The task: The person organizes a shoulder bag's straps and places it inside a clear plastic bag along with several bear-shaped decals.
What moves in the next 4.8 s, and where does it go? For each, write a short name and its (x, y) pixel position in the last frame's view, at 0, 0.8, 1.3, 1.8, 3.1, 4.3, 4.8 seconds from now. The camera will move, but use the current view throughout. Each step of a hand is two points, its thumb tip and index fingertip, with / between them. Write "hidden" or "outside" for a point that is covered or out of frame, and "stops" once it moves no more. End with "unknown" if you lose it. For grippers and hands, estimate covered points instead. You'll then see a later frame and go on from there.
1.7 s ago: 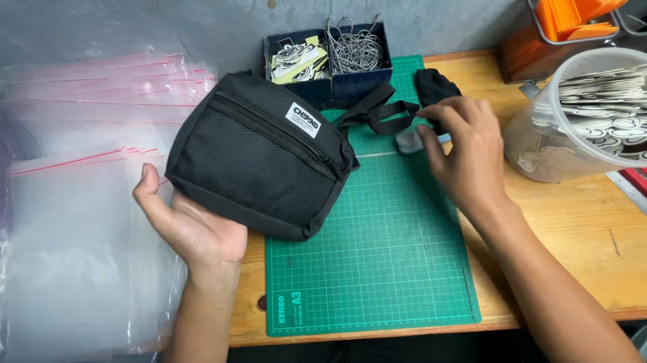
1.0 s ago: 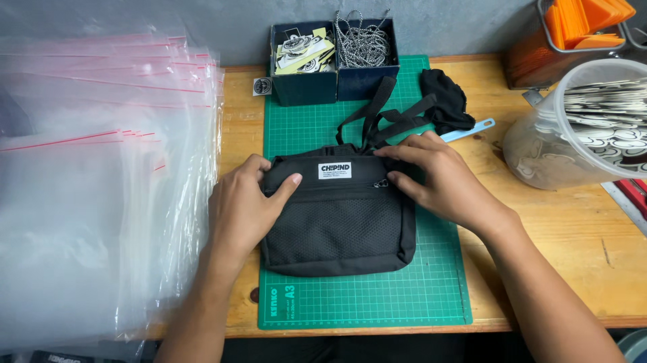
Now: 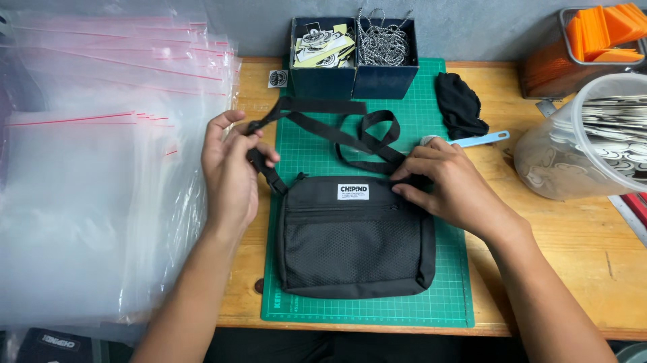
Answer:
black shoulder bag: (355, 235) (348, 236) (352, 232) (349, 236) (346, 224) (371, 217) (375, 214)
light blue brush: (468, 141) (448, 135) (429, 142) (448, 131) (421, 137) stops
left hand: (259, 138)/(245, 119) (314, 167)/(297, 126) (323, 188)/(315, 136) (312, 158)/(305, 149) (196, 136)/(160, 110) (209, 136)/(207, 113) (212, 124)/(217, 98)
right hand: (394, 190)/(398, 183) (461, 148)/(461, 139) (431, 164)/(416, 152) (452, 134)/(454, 118) (425, 154)/(411, 143) (492, 97)/(488, 129) (486, 103)/(482, 123)

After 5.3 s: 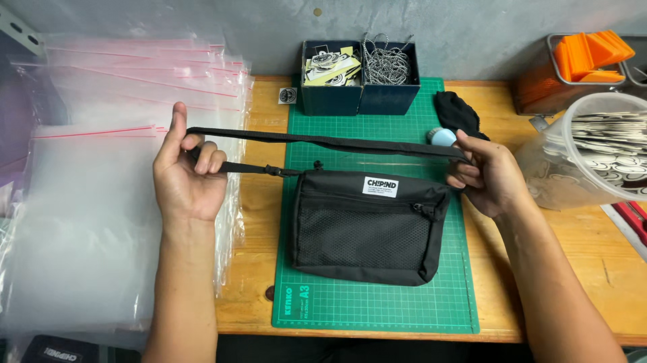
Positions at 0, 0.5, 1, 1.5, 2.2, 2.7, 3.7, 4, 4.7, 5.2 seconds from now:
black shoulder bag: (368, 226) (372, 226) (368, 230) (380, 240) (379, 234) (380, 236) (380, 239) (370, 236) (364, 229) (343, 221)
left hand: (177, 115)/(179, 106) (199, 136)/(169, 92) (203, 141)/(189, 96) (220, 136)/(224, 122) (204, 119)/(264, 129) (244, 121)/(312, 148) (329, 169)/(318, 145) (330, 166)/(322, 143) (256, 131)/(245, 135) (243, 138)/(248, 122)
right hand: (459, 131)/(469, 156) (443, 144)/(450, 158) (443, 140)/(447, 157) (444, 143)/(449, 153) (411, 163)/(435, 185) (360, 159)/(361, 156) (338, 144)/(345, 147) (356, 139)/(360, 130) (362, 150)/(347, 138) (367, 143)/(350, 136)

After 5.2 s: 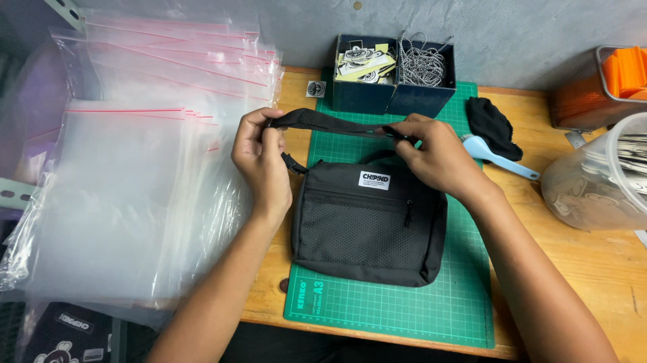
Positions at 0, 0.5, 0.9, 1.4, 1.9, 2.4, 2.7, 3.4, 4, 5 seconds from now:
black shoulder bag: (368, 222) (367, 222) (371, 223) (373, 228) (367, 230) (358, 232) stops
left hand: (275, 129)/(283, 114) (290, 118)/(296, 111) (345, 146)/(350, 136) (349, 168)/(384, 160) (340, 169)/(345, 160) (330, 175)/(326, 169) (338, 164)/(331, 165) (337, 167)/(338, 167) (338, 164)/(341, 162) (334, 162)/(341, 159)
right hand: (399, 145)/(382, 136) (388, 136)/(377, 126) (376, 131)/(370, 114) (376, 133)/(377, 106) (389, 133)/(394, 103) (405, 146)/(396, 127) (399, 147)/(397, 127) (409, 118)/(401, 112) (400, 138)/(387, 116) (397, 121)/(388, 113)

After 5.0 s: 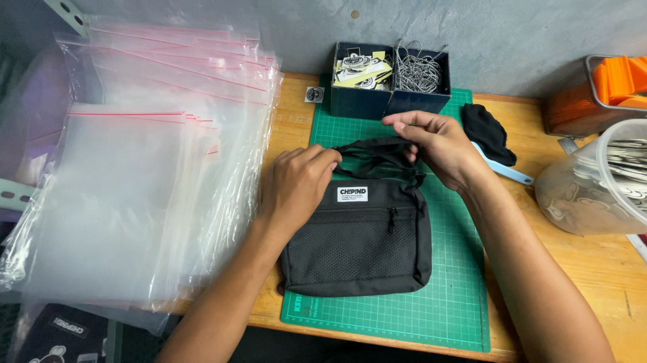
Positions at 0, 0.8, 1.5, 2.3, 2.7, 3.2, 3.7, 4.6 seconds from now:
left hand: (333, 166)/(339, 163) (330, 163)/(334, 159) (334, 162)/(337, 140) (349, 177)/(341, 134) (331, 163)/(336, 142) (326, 154)/(335, 139) (325, 157)/(334, 142) (321, 156)/(325, 144)
right hand: (395, 126)/(386, 118) (388, 137)/(381, 114) (387, 142)/(379, 114) (393, 133)/(387, 114) (402, 136)/(388, 113) (386, 156)/(386, 155) (401, 144)/(388, 129) (393, 142)/(384, 134)

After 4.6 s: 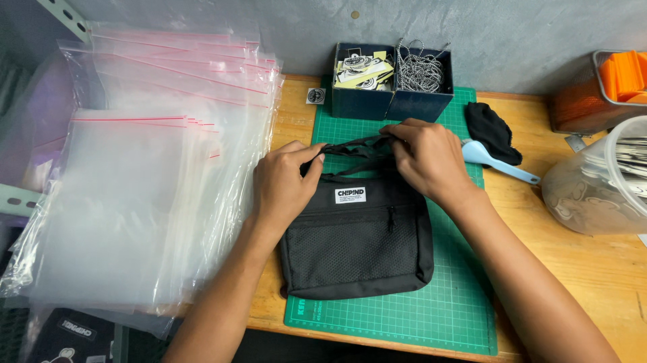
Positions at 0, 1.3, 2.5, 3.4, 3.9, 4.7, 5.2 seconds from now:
black shoulder bag: (356, 237) (350, 231) (351, 229) (352, 230) (349, 232) (368, 241) (375, 248)
left hand: (322, 158)/(325, 146) (309, 164)/(320, 150) (314, 152)/(325, 149) (320, 163)/(320, 158) (304, 165)/(311, 160) (331, 170)/(343, 168) (339, 189)/(341, 177)
right hand: (394, 142)/(385, 135) (394, 139)/(387, 119) (393, 130)/(386, 118) (392, 129)/(389, 115) (383, 151)/(378, 143) (396, 177)/(393, 168) (409, 188)/(406, 179)

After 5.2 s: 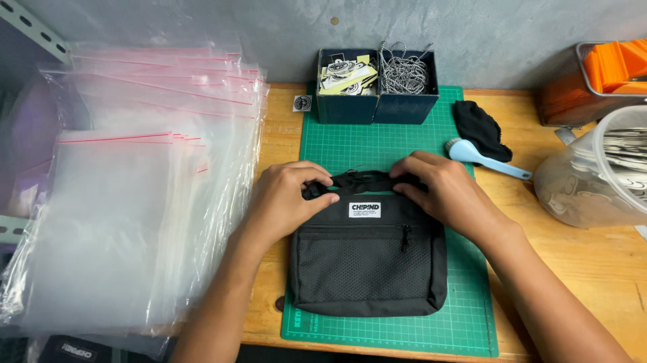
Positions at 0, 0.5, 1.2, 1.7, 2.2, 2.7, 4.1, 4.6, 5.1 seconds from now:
black shoulder bag: (367, 253) (360, 248) (359, 262) (360, 265) (356, 266) (351, 262) (350, 255) stops
left hand: (328, 196)/(329, 183) (333, 183)/(343, 179) (350, 206)/(347, 199) (356, 201)/(354, 205) (339, 192)/(336, 161) (330, 171)/(337, 169) (320, 166)/(320, 167) (323, 177)/(329, 175) (321, 172)/(320, 170)
right hand: (399, 190)/(395, 181) (405, 191)/(402, 181) (388, 196)/(393, 190) (390, 196)/(393, 190) (388, 188)/(391, 185) (348, 192)/(345, 195) (431, 201)/(442, 209) (365, 194)/(362, 143) (365, 181)/(362, 162)

